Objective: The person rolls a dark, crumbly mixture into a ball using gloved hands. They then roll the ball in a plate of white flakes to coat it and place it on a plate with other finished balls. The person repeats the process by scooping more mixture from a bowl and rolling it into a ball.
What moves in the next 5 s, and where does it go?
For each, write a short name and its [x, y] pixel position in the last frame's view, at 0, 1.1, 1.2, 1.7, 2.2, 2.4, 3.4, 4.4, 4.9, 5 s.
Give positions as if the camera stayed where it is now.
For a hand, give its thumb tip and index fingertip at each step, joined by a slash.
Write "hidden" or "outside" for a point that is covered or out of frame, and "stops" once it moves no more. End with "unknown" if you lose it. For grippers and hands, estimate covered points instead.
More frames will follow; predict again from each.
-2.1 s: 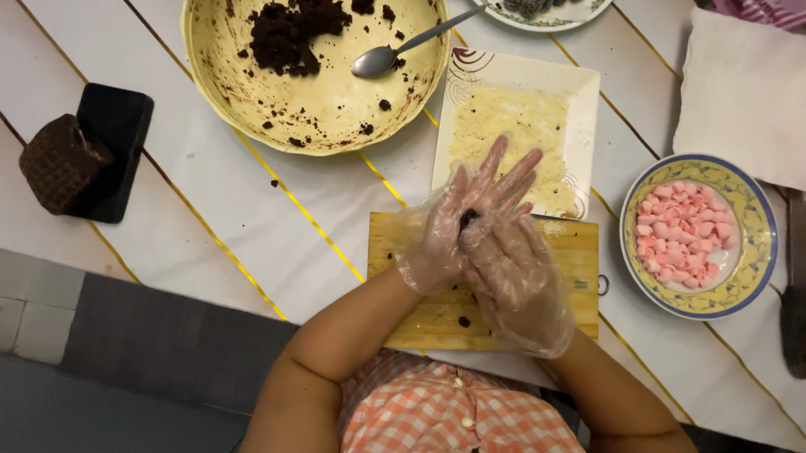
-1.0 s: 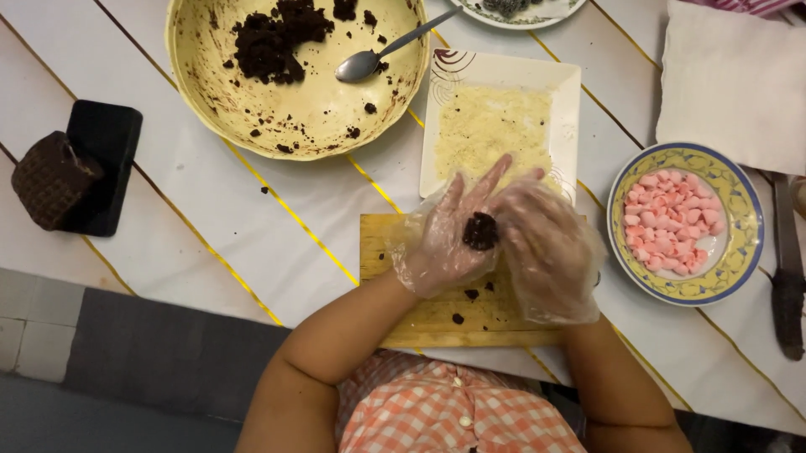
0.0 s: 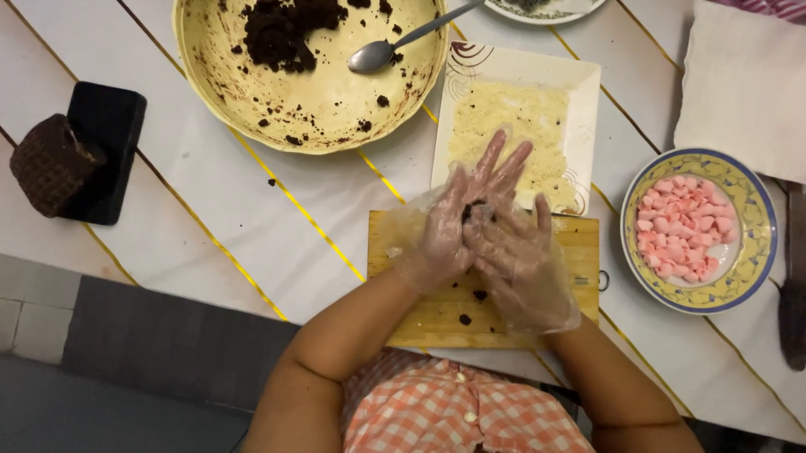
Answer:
dark chocolate dough piece: [474, 214] [483, 226] [483, 223] [473, 218] [487, 229] [483, 227] [491, 246] [481, 227] stops
left hand: [458, 163]/[501, 131] [467, 166]/[515, 139] [464, 164]/[511, 137] [453, 158]/[502, 128] [468, 165]/[520, 139] [469, 163]/[521, 137] [490, 180]/[541, 159] [464, 167]/[510, 143] [453, 158]/[503, 133] [457, 160]/[505, 136]
right hand: [473, 260]/[461, 229] [482, 251]/[474, 219] [516, 245]/[503, 218] [472, 243]/[471, 219] [516, 228]/[514, 207] [495, 234]/[497, 211] [499, 228]/[493, 221] [487, 263]/[471, 217] [487, 253]/[458, 248] [489, 263]/[462, 251]

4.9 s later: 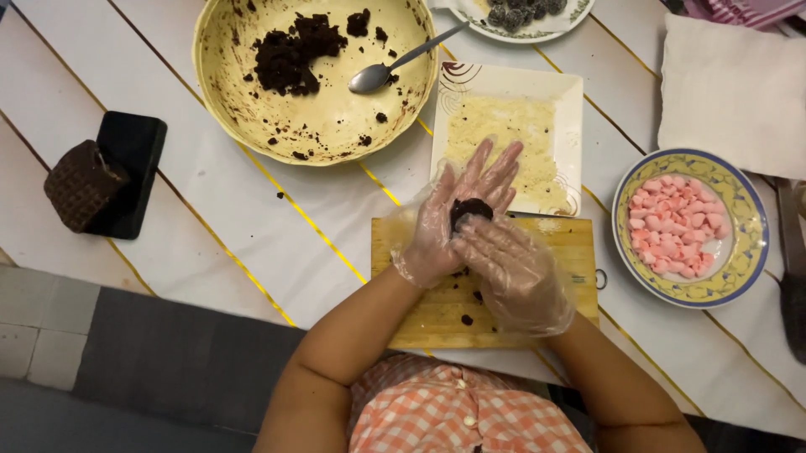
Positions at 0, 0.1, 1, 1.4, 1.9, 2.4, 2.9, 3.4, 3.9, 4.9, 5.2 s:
dark chocolate dough piece: [470, 215] [473, 218] [473, 215] [470, 215] [466, 219] [471, 225] [475, 231] [475, 228] [472, 222] [468, 211] [465, 208]
right hand: [480, 246]/[453, 241] [482, 255]/[457, 244] [476, 258]/[455, 240] [482, 261]/[456, 244] [489, 230]/[474, 214] [501, 226]/[481, 217] [498, 224]/[482, 209] [496, 225]/[477, 198] [474, 245]/[455, 222] [666, 229]/[673, 211] [652, 217]/[661, 213]

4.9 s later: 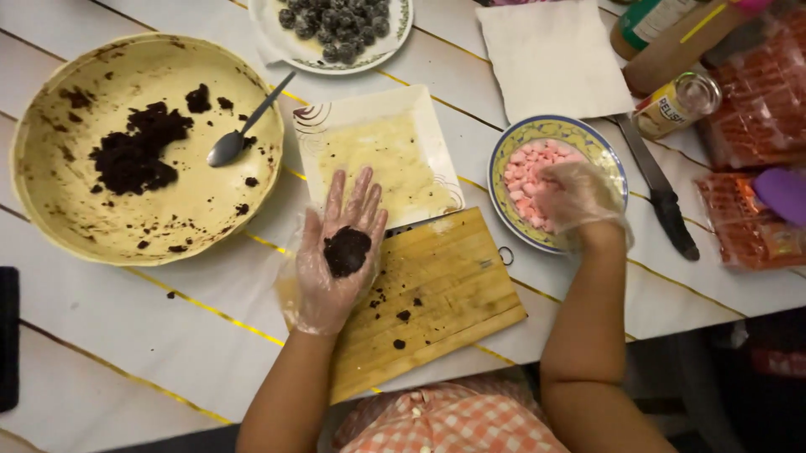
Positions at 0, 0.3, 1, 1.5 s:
right hand: [539, 195]/[539, 178] [524, 189]/[532, 183] [540, 190]/[539, 181] [560, 188]/[561, 177]

